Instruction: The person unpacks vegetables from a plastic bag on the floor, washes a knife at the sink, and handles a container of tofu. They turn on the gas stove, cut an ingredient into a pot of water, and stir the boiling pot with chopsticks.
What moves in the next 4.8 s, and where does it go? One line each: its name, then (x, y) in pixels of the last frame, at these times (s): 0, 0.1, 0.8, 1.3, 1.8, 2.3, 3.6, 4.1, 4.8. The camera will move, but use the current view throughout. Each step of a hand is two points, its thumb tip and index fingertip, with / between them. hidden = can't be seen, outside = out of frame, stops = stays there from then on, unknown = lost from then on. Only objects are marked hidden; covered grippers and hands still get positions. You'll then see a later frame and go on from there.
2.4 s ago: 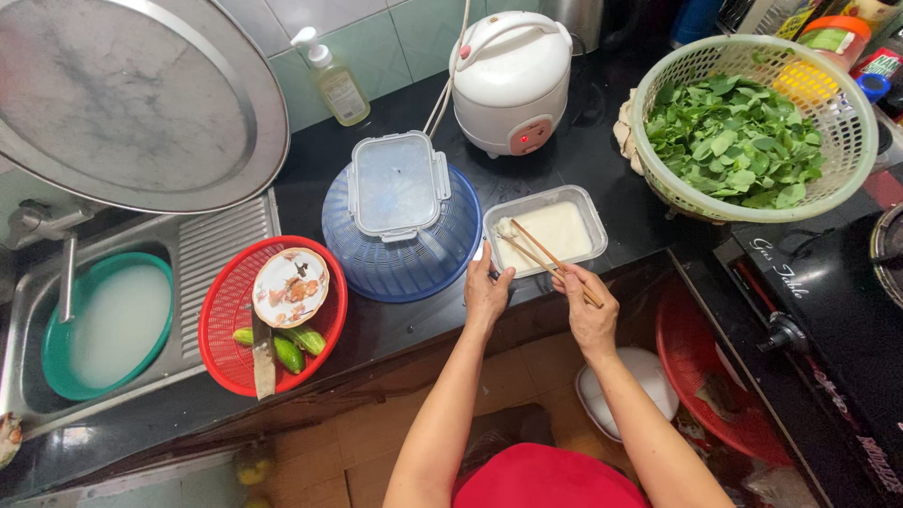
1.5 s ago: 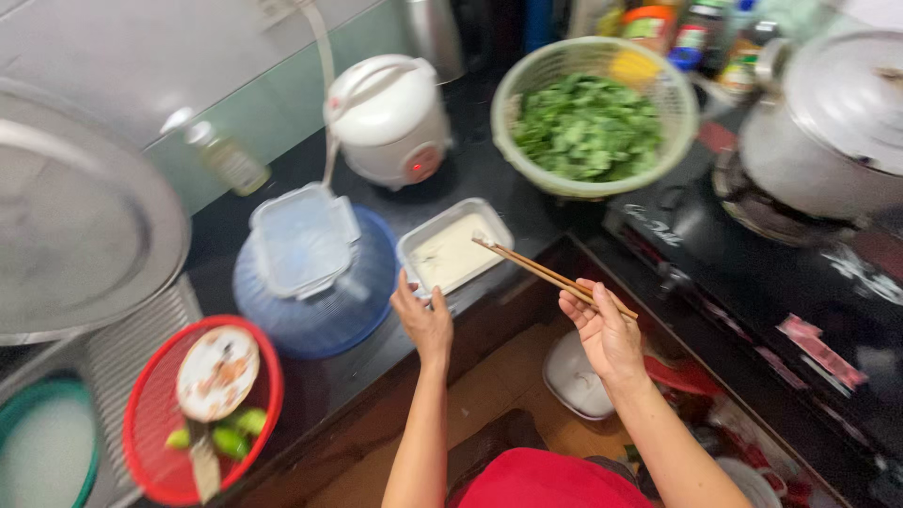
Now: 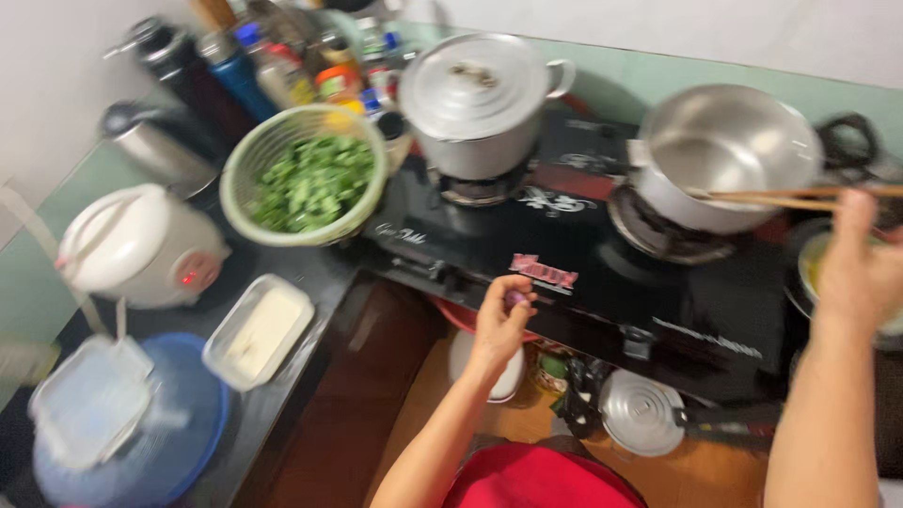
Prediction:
wooden chopsticks: (797, 198) (766, 192) hidden hidden hidden hidden (821, 229) stops
small purple shallot: (516, 298) (503, 294) hidden hidden hidden (318, 328) (697, 149) (707, 141) (716, 142)
kitchen knife with wooden handle: outside outside outside outside outside (300, 270) (766, 215) (774, 188) (773, 154)
left hand: (527, 302)/(528, 284) (514, 295)/(514, 278) (236, 396)/(235, 386) outside (116, 503)/outside (339, 333)/(327, 303) (695, 152)/(698, 137) (704, 149)/(705, 133) (716, 148)/(718, 130)
right hand: (857, 207)/(869, 200) (801, 216)/(811, 206) (238, 422)/(192, 413) (203, 457)/(167, 456) (181, 477)/(146, 467) (333, 293)/(330, 248) (730, 192)/(733, 148) (737, 170)/(731, 143) (754, 154)/(735, 135)

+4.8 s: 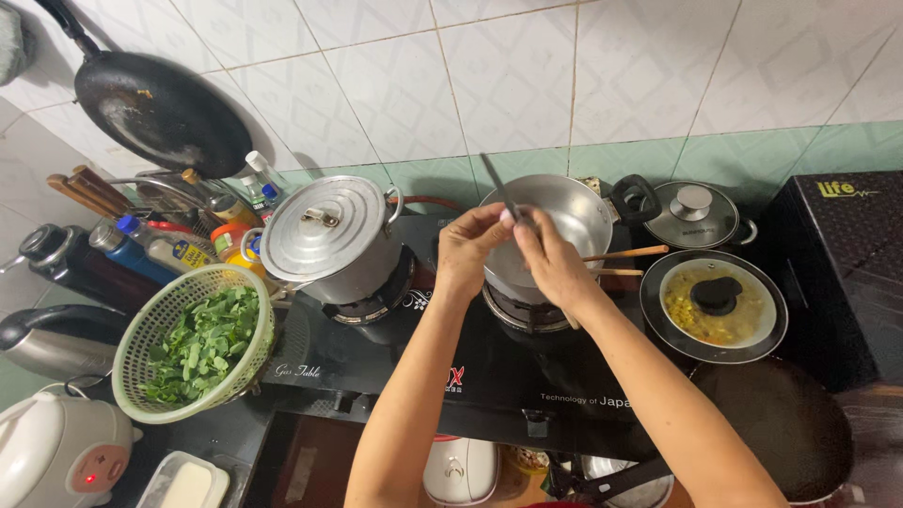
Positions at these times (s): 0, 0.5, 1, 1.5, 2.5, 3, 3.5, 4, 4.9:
kitchen knife with wooden handle: (522, 226) (523, 225) (528, 222) (522, 230) (553, 239) (518, 226) (511, 232) (512, 225) (506, 219)
left hand: (506, 222)/(506, 206) (504, 215)/(505, 207) (506, 215)/(508, 209) (502, 213)/(505, 205) (508, 215)/(510, 205) (506, 211)/(509, 206) (502, 209)/(505, 205) (509, 212)/(514, 208) (501, 201)/(507, 200)
right hand: (523, 223)/(518, 207) (518, 234)/(525, 201) (518, 222)/(524, 202) (517, 231)/(522, 205) (534, 219)/(538, 195) (518, 232)/(532, 203) (513, 235)/(526, 204) (517, 222)/(534, 194) (508, 220)/(526, 193)

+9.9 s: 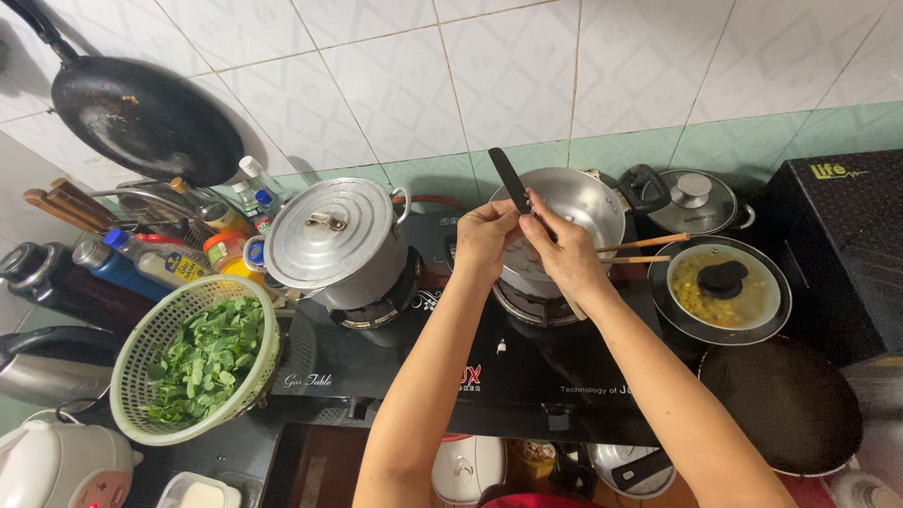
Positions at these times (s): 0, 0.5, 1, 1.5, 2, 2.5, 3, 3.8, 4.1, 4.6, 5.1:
wooden chopsticks: (634, 253) (634, 253) (634, 253) (634, 253) (634, 253) (634, 253) (634, 253) (634, 253) (634, 253) (634, 253) (584, 253)
small purple shallot: (522, 209) (514, 229) (530, 239) (547, 250) stops
kitchen knife with wooden handle: (532, 217) (534, 222) (529, 248) (524, 248) (526, 240) (577, 241) (582, 249) (668, 253) (660, 260) (589, 252) (469, 303)
left hand: (516, 207)/(521, 205) (503, 196)/(518, 207) (488, 207)/(502, 216) (486, 209)/(499, 221) (487, 205)/(501, 214) (522, 231)/(519, 214) (510, 301)/(506, 296) (510, 337)/(505, 336) (525, 260)/(523, 251) (595, 351)/(586, 326) (485, 369)/(478, 350)
right hand: (522, 222)/(530, 192) (527, 225)/(555, 183) (540, 203)/(546, 208) (540, 222)/(546, 200) (526, 258)/(524, 198) (566, 251)/(551, 208) (575, 255)/(558, 232) (640, 281)/(646, 237) (649, 282)/(632, 246) (591, 292)/(608, 240) (583, 251)/(579, 250)

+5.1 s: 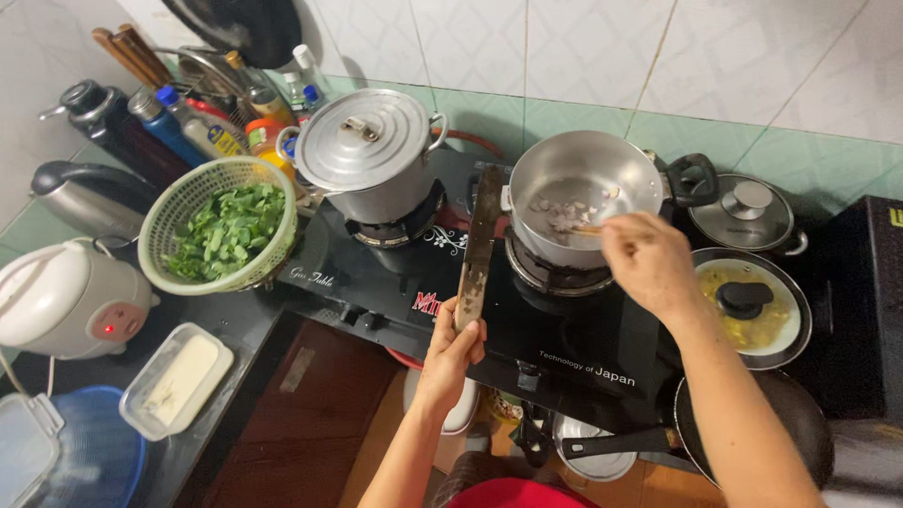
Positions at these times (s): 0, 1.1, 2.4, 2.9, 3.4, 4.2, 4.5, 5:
wooden chopsticks: (598, 230) (556, 195) hidden hidden hidden hidden hidden hidden
kitchen knife with wooden handle: (477, 254) (397, 264) (247, 305) stops
clear plastic container lid: (20, 449) (20, 449) (20, 449) outside (12, 432) (160, 359) (172, 359) (176, 364)
left hand: (475, 320)/(473, 301) (392, 319)/(397, 305) (276, 312)/(268, 318) (47, 452)/(9, 487) (6, 473)/outside (154, 414)/(145, 399) (172, 420)/(158, 405) (163, 401)/(128, 405)
right hand: (608, 234)/(605, 232) (604, 194)/(606, 195) (315, 366)/(311, 352) (305, 374)/(302, 364) (269, 389)/(267, 382) (188, 314)/(203, 300) (217, 342)/(213, 311) (223, 344)/(229, 318)

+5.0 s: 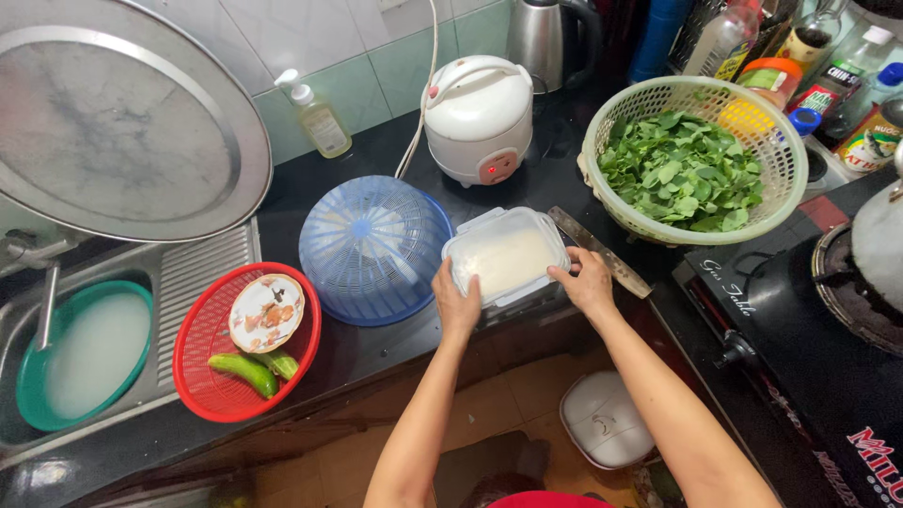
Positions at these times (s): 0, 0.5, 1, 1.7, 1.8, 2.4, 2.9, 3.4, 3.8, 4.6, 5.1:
left hand: (473, 277)/(448, 256) (473, 270)/(462, 248) (468, 270)/(454, 250) (483, 271)/(454, 246) (501, 271)/(476, 237) (523, 293)/(516, 216) (646, 347)/(668, 292) outside outside outside outside
right hand: (548, 268)/(567, 247) (563, 265)/(575, 245) (525, 296)/(528, 255) (527, 300)/(525, 261) (527, 303)/(526, 263) (687, 390)/(696, 368) outside outside outside outside outside

